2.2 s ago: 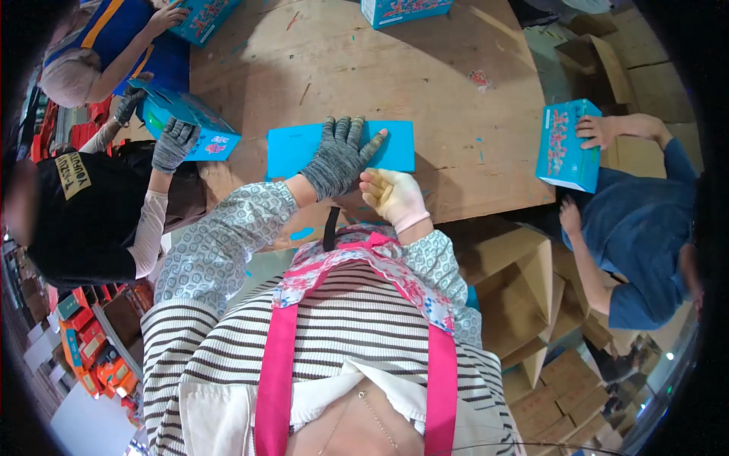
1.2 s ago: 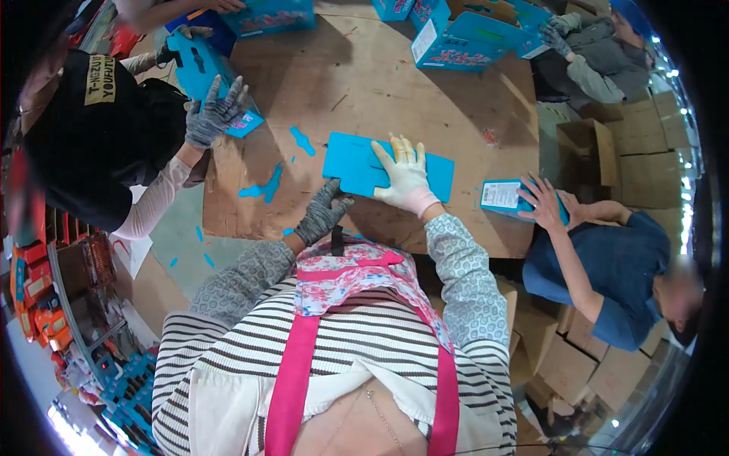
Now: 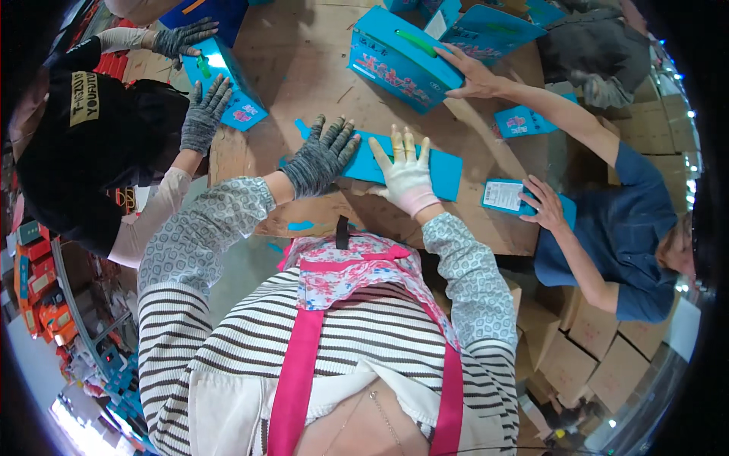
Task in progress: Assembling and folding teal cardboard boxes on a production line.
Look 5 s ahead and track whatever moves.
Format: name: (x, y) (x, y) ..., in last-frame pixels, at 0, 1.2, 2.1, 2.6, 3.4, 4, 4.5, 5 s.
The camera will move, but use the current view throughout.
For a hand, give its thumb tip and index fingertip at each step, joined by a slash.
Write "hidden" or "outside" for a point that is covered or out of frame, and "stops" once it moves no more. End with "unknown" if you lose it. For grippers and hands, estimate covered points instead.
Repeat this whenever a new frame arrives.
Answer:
teal cardboard box with green handle: (399, 165) (413, 168) (421, 166) (431, 170) (543, 155) stops
teal cardboard box with green handle: hidden hidden hidden hidden (512, 38) (404, 116) (375, 211) (371, 224)
left hand: (343, 184)/(360, 135) (363, 182)/(378, 138) (365, 179)/(380, 140) (372, 182)/(385, 142) (496, 52)/(498, 38) (362, 144)/(364, 139) (336, 242)/(347, 219) (337, 262)/(333, 255)
right hand: (374, 186)/(373, 140) (377, 201)/(372, 203) (374, 182)/(366, 198) (372, 189)/(364, 201) (452, 244)/(447, 244) (448, 209)/(476, 172) (407, 253)/(391, 220) (403, 268)/(388, 244)

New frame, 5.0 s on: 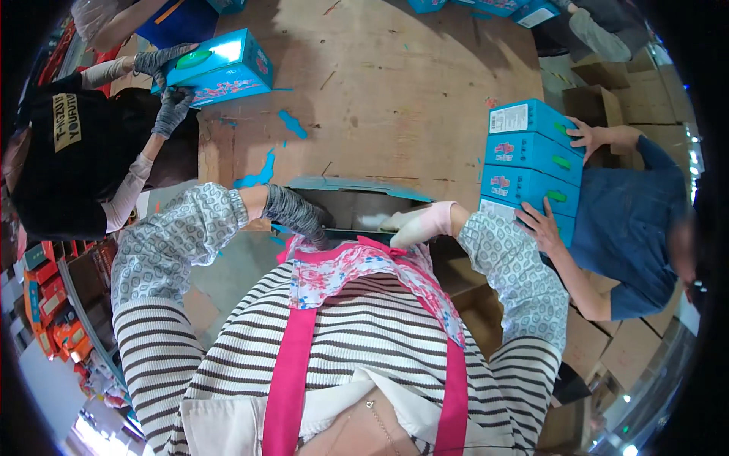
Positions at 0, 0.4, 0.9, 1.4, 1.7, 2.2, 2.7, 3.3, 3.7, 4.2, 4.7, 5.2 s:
teal cardboard box with green handle: (358, 210) (355, 211) (356, 212) (354, 211) (360, 202) (359, 205) (360, 207) (357, 206) (353, 207) (362, 181) (371, 166) (368, 162)
left hand: (325, 252)/(323, 244) (332, 256)/(338, 239) (364, 204)/(368, 191) (355, 230)/(361, 201) (322, 224)/(329, 193) (311, 247)/(305, 222) (301, 193)/(301, 192) (309, 201)/(317, 180) (279, 188)/(268, 167) (310, 157)/(305, 149) (386, 168)/(383, 135) (391, 174)/(385, 137)
right hand: (394, 252)/(378, 228) (390, 257)/(375, 226) (382, 268)/(381, 235) (381, 267)/(381, 237) (381, 222)/(393, 202) (417, 229)/(412, 221) (404, 203)/(403, 195) (409, 204)/(414, 192) (419, 198)/(439, 181) (417, 167)/(419, 158) (421, 165)/(422, 164) (397, 197)/(392, 188)

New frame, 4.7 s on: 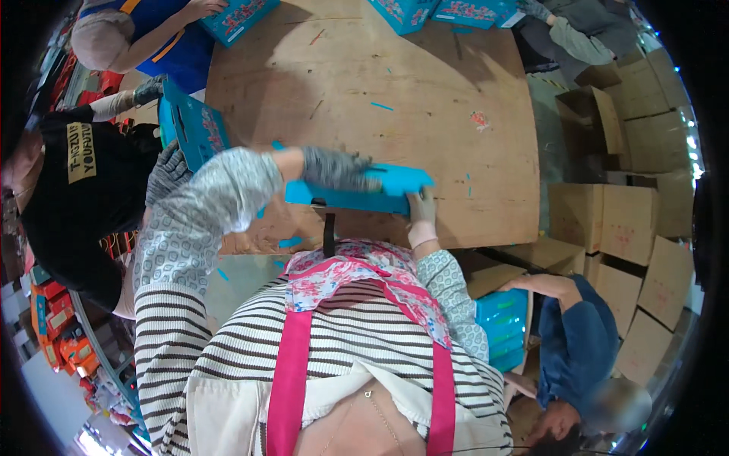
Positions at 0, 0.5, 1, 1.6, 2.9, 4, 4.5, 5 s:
teal cardboard box with green handle: (359, 188) (355, 185) (355, 184) (356, 185) (361, 176) (389, 172) stops
left hand: (369, 190)/(368, 159) (373, 196)/(369, 161) (373, 210)/(370, 161) (370, 208)/(380, 163) (372, 200)/(389, 156) (343, 220)/(345, 195) (340, 200)/(347, 188) (344, 179)/(361, 142)
right hand: (407, 185)/(410, 184) (384, 217)/(380, 208) (385, 216)/(373, 214) (404, 216)/(402, 191) (391, 200)/(385, 210) (373, 189)/(374, 148) (365, 192)/(373, 144) (371, 189)/(368, 157)

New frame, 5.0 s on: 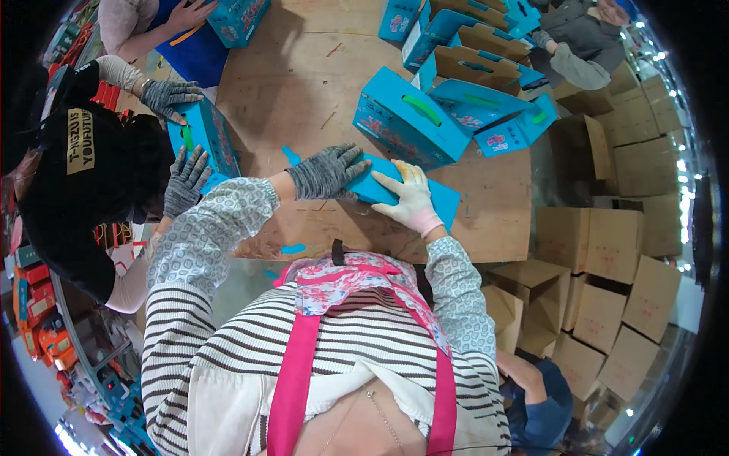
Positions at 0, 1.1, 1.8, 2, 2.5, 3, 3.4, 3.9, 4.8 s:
teal cardboard box with green handle: (399, 192) (408, 192) (407, 192) (407, 192) (408, 191) (408, 191) (408, 192) (408, 187) (462, 195)
left hand: (350, 194)/(370, 159) (365, 213)/(370, 169) (365, 213)/(371, 169) (365, 214)/(371, 169) (363, 213)/(371, 169) (364, 213)/(371, 169) (362, 214)/(372, 170) (359, 204)/(375, 172) (481, 170)/(477, 142)
right hand: (377, 205)/(376, 174) (379, 258)/(381, 256) (377, 213)/(370, 220) (373, 217)/(373, 226) (376, 213)/(371, 213) (378, 225)/(374, 220) (376, 210)/(374, 229) (382, 208)/(368, 214) (506, 214)/(496, 204)

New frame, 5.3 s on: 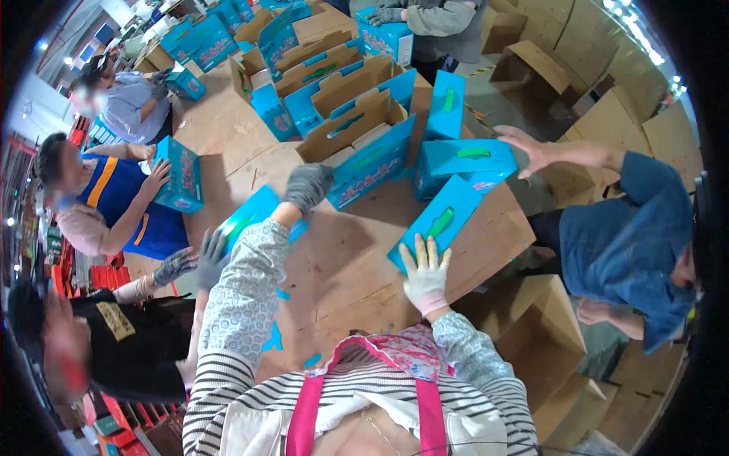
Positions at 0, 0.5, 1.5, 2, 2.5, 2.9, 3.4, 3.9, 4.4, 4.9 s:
teal cardboard box with green handle: (436, 225) (442, 272) (459, 277) stops
teal cardboard box with green handle: (359, 148) (330, 287) (329, 318) (336, 341) (336, 344) (327, 349) (344, 329) (342, 335) (343, 332) (314, 303)
left hand: (335, 180)/(331, 177) (303, 331)/(298, 326) (303, 342)/(312, 339) (315, 367)/(320, 367) (330, 369)/(324, 353) (282, 383)/(269, 372) (286, 340)/(281, 336) (295, 349)/(293, 334) (292, 339)/(288, 330) (267, 287)/(283, 283)
right hand: (406, 273)/(404, 246) (400, 300)/(431, 249) (347, 332)/(351, 319) (351, 356)/(361, 352) (350, 360)/(357, 338) (405, 306)/(404, 309) (393, 312)/(392, 293) (377, 310)/(374, 302) (372, 312)/(379, 297) (348, 290)/(356, 270)

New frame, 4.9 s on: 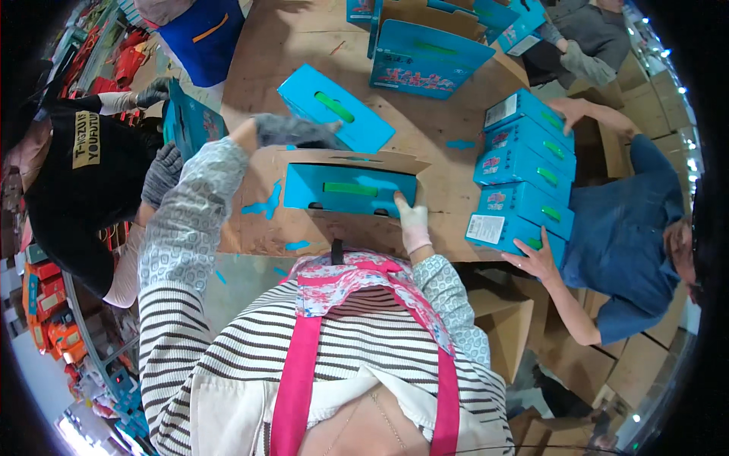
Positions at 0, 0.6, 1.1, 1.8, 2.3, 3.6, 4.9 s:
teal cardboard box with green handle: (352, 187) (347, 192) (347, 193) (347, 193) (346, 191) (377, 194) (378, 195)
left hand: (333, 142)/(340, 149) (359, 213)/(366, 171) (358, 209)/(370, 172) (358, 206)/(373, 172) (359, 204)/(371, 172) (403, 219)/(407, 178) (327, 239)/(336, 228)
right hand: (396, 193)/(409, 179) (396, 219)/(398, 189) (392, 222)/(383, 197) (379, 208)/(368, 221) (373, 210)/(369, 232) (453, 192)/(437, 191) (358, 219)/(360, 171)

